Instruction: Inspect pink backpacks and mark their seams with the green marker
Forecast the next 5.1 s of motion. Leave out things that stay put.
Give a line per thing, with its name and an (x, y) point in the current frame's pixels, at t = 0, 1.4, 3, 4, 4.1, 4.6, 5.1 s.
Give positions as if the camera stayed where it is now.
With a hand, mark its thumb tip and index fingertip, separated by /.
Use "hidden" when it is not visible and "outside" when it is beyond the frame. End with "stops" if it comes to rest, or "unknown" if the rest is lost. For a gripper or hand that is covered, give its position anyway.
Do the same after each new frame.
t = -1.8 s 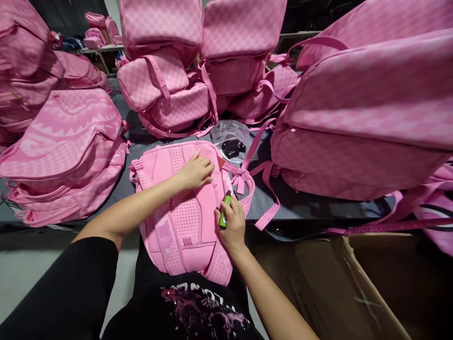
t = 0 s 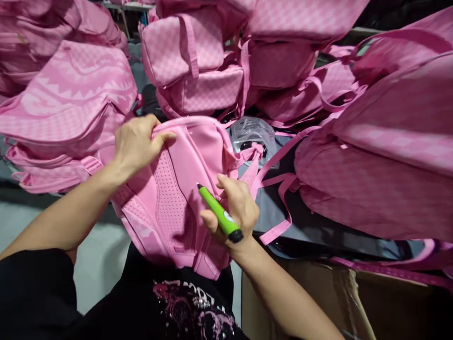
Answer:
pink backpack: (177, 194) (184, 226) (167, 224) (185, 193) (186, 193) (185, 189) (185, 186)
green marker: (219, 212) (298, 215) hidden (256, 197) (253, 198) (240, 196) (240, 198)
left hand: (172, 130)/(157, 131) (110, 169)/(104, 182) (186, 203)/(174, 205) (215, 195)/(210, 189) (216, 196)/(211, 189) (215, 186)/(212, 190) (215, 188)/(211, 190)
right hand: (202, 210)/(216, 172) (260, 207)/(276, 186) unknown

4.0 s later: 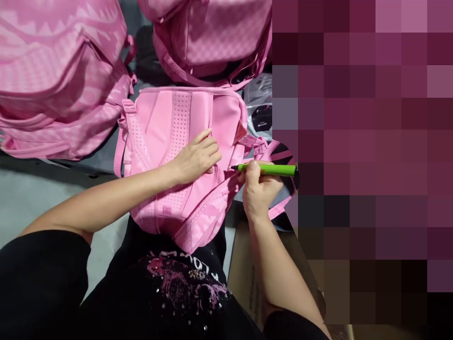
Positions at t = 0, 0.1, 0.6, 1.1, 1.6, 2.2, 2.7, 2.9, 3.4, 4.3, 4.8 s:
pink backpack: (184, 165) (185, 165) (184, 161) (184, 157) (183, 157) (184, 162) (185, 176) (177, 174) (186, 221) (191, 210) (189, 204)
green marker: (265, 169) (261, 171) (246, 168) (246, 170) (245, 169) (243, 166) (239, 168) (244, 189) (229, 237) (192, 206) (203, 194)
left hand: (217, 168)/(212, 161) (218, 169)/(213, 161) (217, 158)/(214, 162) (217, 159)/(213, 162) (218, 160)/(214, 162) (217, 160)/(214, 162) (215, 162)/(211, 159) (204, 160)/(201, 154) (195, 183)/(177, 172) (181, 168)/(192, 126) (184, 169)/(201, 136)
right hand: (250, 160)/(244, 167) (245, 163)/(241, 166) (228, 165)/(228, 165) (228, 167)/(229, 166) (228, 166)/(228, 166) (226, 162)/(226, 164) (227, 164)/(229, 166) (224, 185)/(226, 166) (220, 221)/(210, 215) (181, 202)/(178, 194) (189, 196)/(195, 173)

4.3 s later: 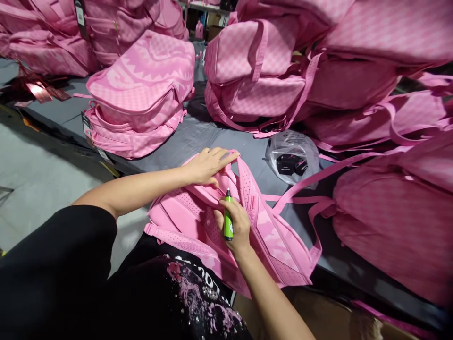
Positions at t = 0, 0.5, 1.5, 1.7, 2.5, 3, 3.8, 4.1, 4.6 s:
pink backpack: (223, 219) (222, 214) (221, 207) (221, 208) (226, 208) (224, 209) (218, 205) stops
green marker: (229, 214) (239, 207) (241, 171) (240, 172) (239, 171) (255, 180) (231, 187) (228, 188) (226, 189)
left hand: (218, 183)/(238, 152) (220, 184)/(244, 161) (223, 186)/(243, 156) (221, 181)/(240, 157) (218, 184)/(239, 155) (219, 176)/(238, 155) stops
right hand: (217, 209)/(219, 201) (226, 205)/(234, 189) (226, 182)/(236, 160) (225, 182)/(236, 161) (228, 182)/(236, 162) (238, 182)/(251, 167) (225, 187)/(219, 185) stops

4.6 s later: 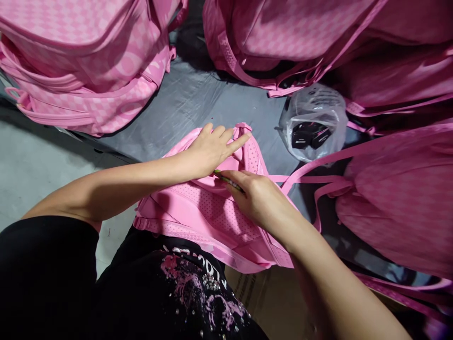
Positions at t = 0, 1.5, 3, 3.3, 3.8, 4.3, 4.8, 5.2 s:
pink backpack: (216, 201) (235, 208) (233, 205) (232, 205) (231, 205) (232, 201) (234, 202) (230, 199)
green marker: (231, 182) (221, 180) (212, 177) (212, 176) (209, 174) (214, 175) (219, 176) (212, 174)
left hand: (219, 158)/(250, 133) (194, 167)/(232, 126) (186, 159)/(212, 120) stops
right hand: (229, 183)/(218, 178) (218, 181)/(211, 172) (213, 177)/(206, 167) (214, 179)/(206, 169) (211, 177)/(204, 169) stops

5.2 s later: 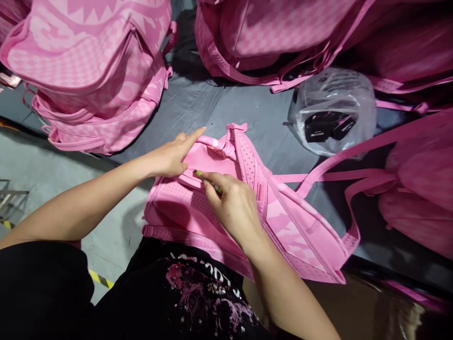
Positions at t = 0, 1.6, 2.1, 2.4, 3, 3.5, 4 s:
pink backpack: (232, 206) (228, 217) (224, 211) (226, 211) (234, 223) (218, 224) (218, 223)
green marker: (208, 181) (382, 144) (323, 116) (308, 123) (326, 152) (215, 182) (202, 187)
left hand: (187, 166)/(204, 130) (188, 163)/(201, 130) (187, 162)/(201, 131) (188, 162)/(201, 131) (189, 171)/(204, 125) (183, 196)/(168, 152) (186, 190)/(168, 156)
right hand: (208, 182)/(202, 175) (357, 125)/(343, 142) (315, 119)/(324, 122) (302, 131)/(313, 130) (276, 147)/(267, 146) (221, 185)/(211, 183) (198, 185)/(200, 184)

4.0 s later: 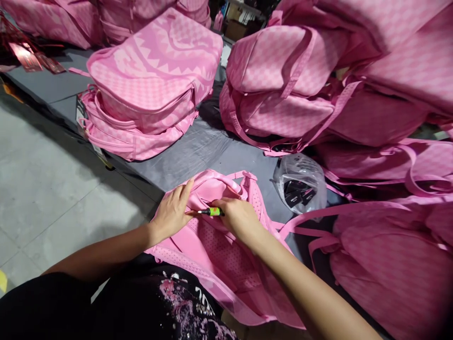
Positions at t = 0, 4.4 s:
green marker: (212, 212) (278, 248)
right hand: (210, 210)/(211, 209) (267, 235)/(264, 221)

